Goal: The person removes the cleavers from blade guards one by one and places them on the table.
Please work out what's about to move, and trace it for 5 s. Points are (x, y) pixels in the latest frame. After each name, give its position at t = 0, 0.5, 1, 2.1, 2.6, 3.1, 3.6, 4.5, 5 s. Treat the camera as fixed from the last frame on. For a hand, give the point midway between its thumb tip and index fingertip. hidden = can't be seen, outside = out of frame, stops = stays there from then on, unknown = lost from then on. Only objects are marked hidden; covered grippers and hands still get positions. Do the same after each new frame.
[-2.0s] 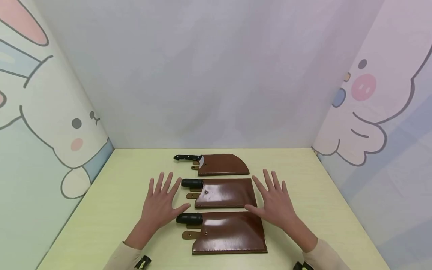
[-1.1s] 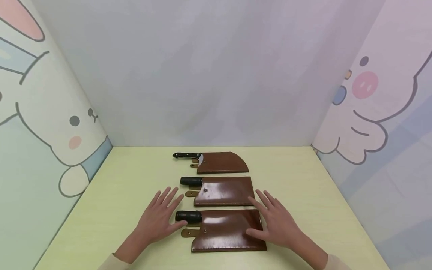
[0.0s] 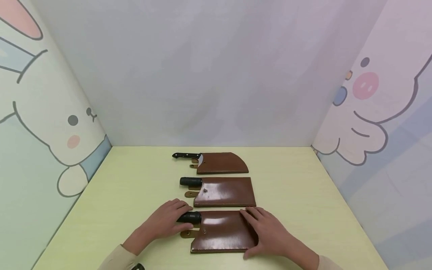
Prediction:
large black-handled cleaver: (191, 217) (192, 218) (192, 218) (189, 212) (187, 207) (187, 206) (187, 206) (186, 210) (186, 210)
large brown leather blade guard: (227, 232) (227, 232) (227, 233) (224, 226) (224, 221) (224, 220) (225, 220) stops
left hand: (191, 222) (193, 224) (192, 224) (188, 216) (187, 212) (187, 212) (187, 213) (184, 215) (181, 213)
right hand: (242, 236) (243, 236) (243, 237) (244, 229) (244, 225) (244, 225) (245, 225) stops

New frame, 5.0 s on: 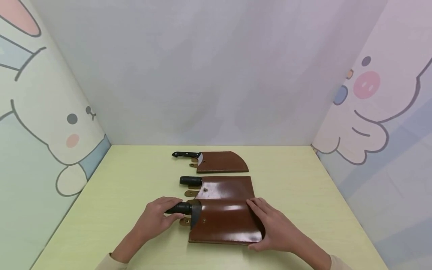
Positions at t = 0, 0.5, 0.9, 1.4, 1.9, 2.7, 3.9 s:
large black-handled cleaver: (186, 209) (190, 212) (189, 212) (187, 215) (184, 215) (184, 216) (181, 217)
large brown leather blade guard: (228, 221) (231, 220) (232, 220) (235, 220) (238, 220) (240, 221) (246, 222)
left hand: (181, 213) (178, 211) (175, 211) (170, 211) (166, 211) (163, 211) (156, 212)
right hand: (249, 226) (252, 226) (253, 224) (256, 225) (259, 225) (260, 225) (266, 226)

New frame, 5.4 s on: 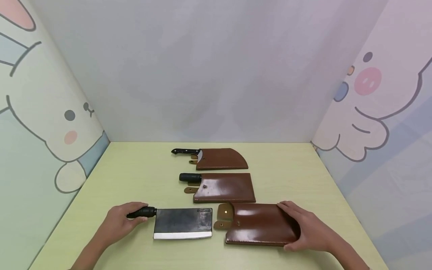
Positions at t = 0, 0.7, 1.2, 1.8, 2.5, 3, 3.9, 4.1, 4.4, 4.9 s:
left hand: (144, 217) (146, 219) (146, 221) (148, 215) (169, 193) (184, 182) (193, 179) stops
right hand: (282, 228) (282, 231) (281, 233) (279, 220) (264, 201) (253, 191) (241, 192) stops

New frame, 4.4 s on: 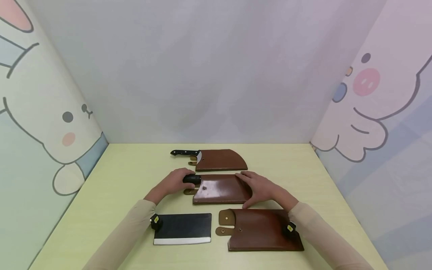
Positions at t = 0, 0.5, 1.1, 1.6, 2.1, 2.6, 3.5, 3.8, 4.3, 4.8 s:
left hand: (194, 182) (193, 183) (193, 180) (192, 178) (190, 177) (188, 176) (184, 177) stops
right hand: (239, 192) (239, 192) (241, 190) (244, 187) (246, 185) (245, 185) (247, 186) stops

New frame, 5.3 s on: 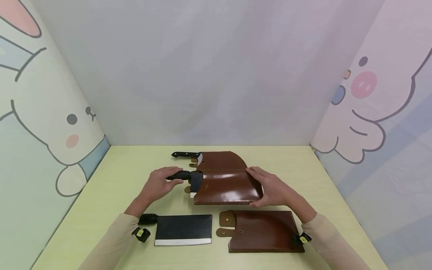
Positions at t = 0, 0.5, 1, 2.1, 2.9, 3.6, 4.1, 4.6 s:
medium black-handled cleaver: (191, 178) (192, 179) (191, 181) (188, 182) (187, 181) (185, 183) (184, 183) (180, 185)
medium brown leather blade guard: (229, 187) (229, 187) (231, 187) (236, 186) (241, 186) (244, 186) (247, 186) (251, 186)
left hand: (181, 178) (180, 178) (178, 179) (170, 177) (164, 176) (160, 177) (155, 177) (150, 180)
right hand: (249, 189) (249, 189) (251, 189) (255, 188) (261, 188) (264, 189) (267, 189) (271, 189)

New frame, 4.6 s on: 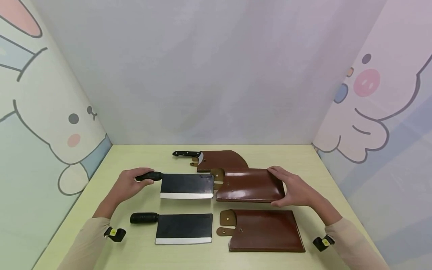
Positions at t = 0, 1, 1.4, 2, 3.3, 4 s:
medium black-handled cleaver: (180, 184) (180, 191) (179, 193) stops
left hand: (151, 179) (152, 185) (153, 186) (153, 190) (158, 176) (174, 158)
right hand: (271, 189) (276, 191) (275, 191) (273, 191) (271, 179) (250, 163)

